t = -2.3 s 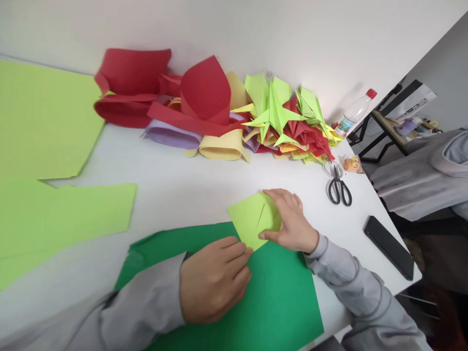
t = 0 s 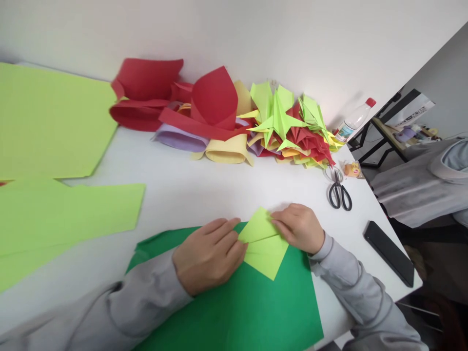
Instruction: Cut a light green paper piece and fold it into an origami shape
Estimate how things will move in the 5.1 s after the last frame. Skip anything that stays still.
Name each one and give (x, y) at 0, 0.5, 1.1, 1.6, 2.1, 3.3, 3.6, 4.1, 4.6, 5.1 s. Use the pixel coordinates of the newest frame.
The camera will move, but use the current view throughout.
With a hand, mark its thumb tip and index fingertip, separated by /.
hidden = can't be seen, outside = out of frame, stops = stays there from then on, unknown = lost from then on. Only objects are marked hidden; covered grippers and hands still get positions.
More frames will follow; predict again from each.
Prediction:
left hand: (249, 247)/(236, 255) (241, 238)/(249, 235) (236, 237)/(252, 231) (250, 242)/(251, 226) (248, 240)/(251, 226) (244, 239)/(255, 225) (244, 237)/(258, 222) (246, 238)/(257, 223) (246, 237)/(257, 221) (248, 244)/(260, 225)
right hand: (272, 221)/(268, 217) (265, 227)/(269, 206) (269, 226)/(272, 217) (272, 227)/(264, 213) (273, 237)/(257, 232) (271, 248)/(255, 238) (269, 252)/(255, 243) (273, 253)/(261, 246) stops

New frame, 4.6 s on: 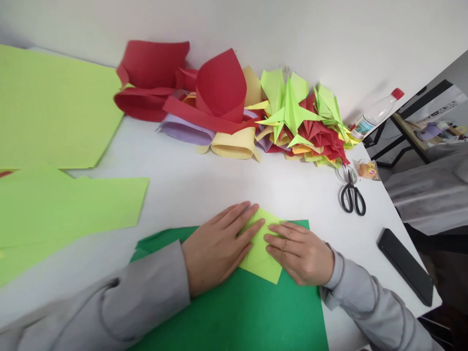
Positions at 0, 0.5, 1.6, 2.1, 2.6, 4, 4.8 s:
left hand: (251, 240)/(263, 222) (253, 247)/(266, 227) (253, 248)/(269, 228) (254, 248)/(268, 231) (251, 247)/(266, 231) (260, 252)/(266, 225) (266, 248)/(267, 224)
right hand: (279, 260)/(265, 252) (279, 258)/(268, 253) (278, 255)/(269, 253) (274, 261)/(269, 253) (275, 260)/(269, 254) (276, 261)/(271, 257) (277, 261)/(272, 260)

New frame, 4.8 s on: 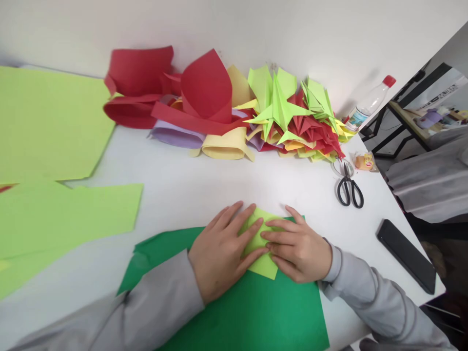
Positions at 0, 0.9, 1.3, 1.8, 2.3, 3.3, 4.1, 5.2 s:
left hand: (262, 245)/(263, 222) (266, 245)/(263, 222) (266, 245)/(262, 222) (267, 244)/(263, 222) (267, 245)/(266, 218) (264, 245)/(265, 224) (257, 252)/(268, 240) (262, 254)/(268, 239)
right hand: (273, 257)/(268, 257) (271, 256)/(269, 245) (285, 270)/(285, 264) (264, 267)/(263, 238) (261, 252)/(261, 238) (276, 253)/(277, 252) (272, 262)/(265, 261) (271, 209)/(263, 211)

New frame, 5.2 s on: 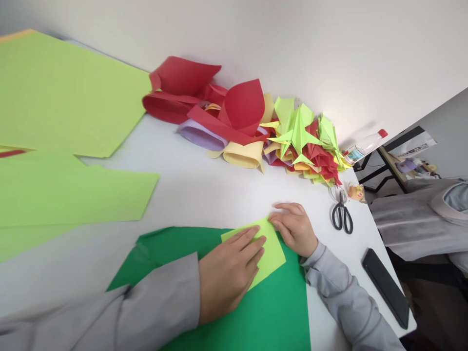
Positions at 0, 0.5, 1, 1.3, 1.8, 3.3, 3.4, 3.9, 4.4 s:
right hand: (276, 222)/(268, 223) (273, 225)/(266, 224) (276, 223)/(267, 223) (269, 230)/(267, 221) (270, 221)/(271, 207) (270, 214)/(272, 204) (270, 214)/(273, 204) (267, 218)/(271, 202) (270, 213)/(272, 203)

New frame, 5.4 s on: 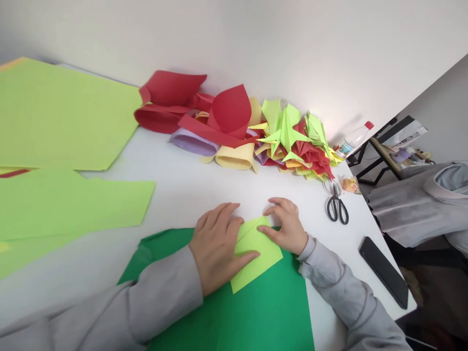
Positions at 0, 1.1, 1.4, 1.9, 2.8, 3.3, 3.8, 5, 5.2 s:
small folded light green paper: (253, 252) (247, 284) (243, 287) (243, 292) (247, 282) (252, 269) (252, 237) stops
left hand: (254, 246)/(243, 225) (260, 258)/(254, 244) (263, 254)/(235, 262) (266, 260)/(243, 270) (261, 263)/(249, 270) (259, 272)/(253, 270) (261, 240)/(258, 229) (261, 234)/(258, 236) (259, 220)/(259, 231)
right hand: (257, 229)/(263, 216) (257, 240)/(263, 239) (253, 237)/(264, 243) (249, 244)/(267, 248) (249, 243)/(269, 248) (256, 235)/(251, 246) (270, 216)/(265, 222) (266, 218)/(270, 228) (268, 215)/(270, 226)

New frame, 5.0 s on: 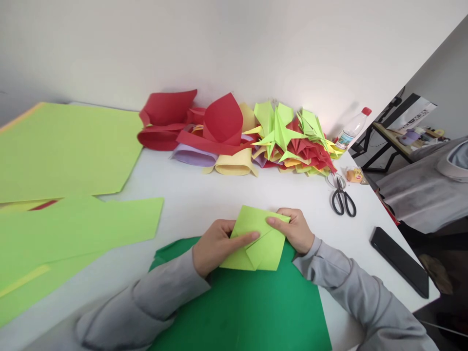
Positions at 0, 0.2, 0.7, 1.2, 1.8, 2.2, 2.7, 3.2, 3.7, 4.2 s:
small folded light green paper: (257, 238) (257, 237) (259, 230) (257, 229) (256, 232) (257, 230) (253, 221) (253, 216) stops
left hand: (264, 235)/(262, 237) (259, 222)/(263, 232) (263, 243)/(260, 238) (261, 230)/(257, 239) (260, 232)/(254, 243) (262, 237)/(256, 243) stops
right hand: (267, 219)/(273, 229) (269, 216)/(274, 227) (267, 219)/(272, 224) (274, 211)/(275, 225) (275, 210)/(285, 230) (278, 209)/(280, 227) (253, 248)/(254, 245) (253, 248)/(257, 245) (255, 245)/(256, 246) (253, 249)/(259, 244)

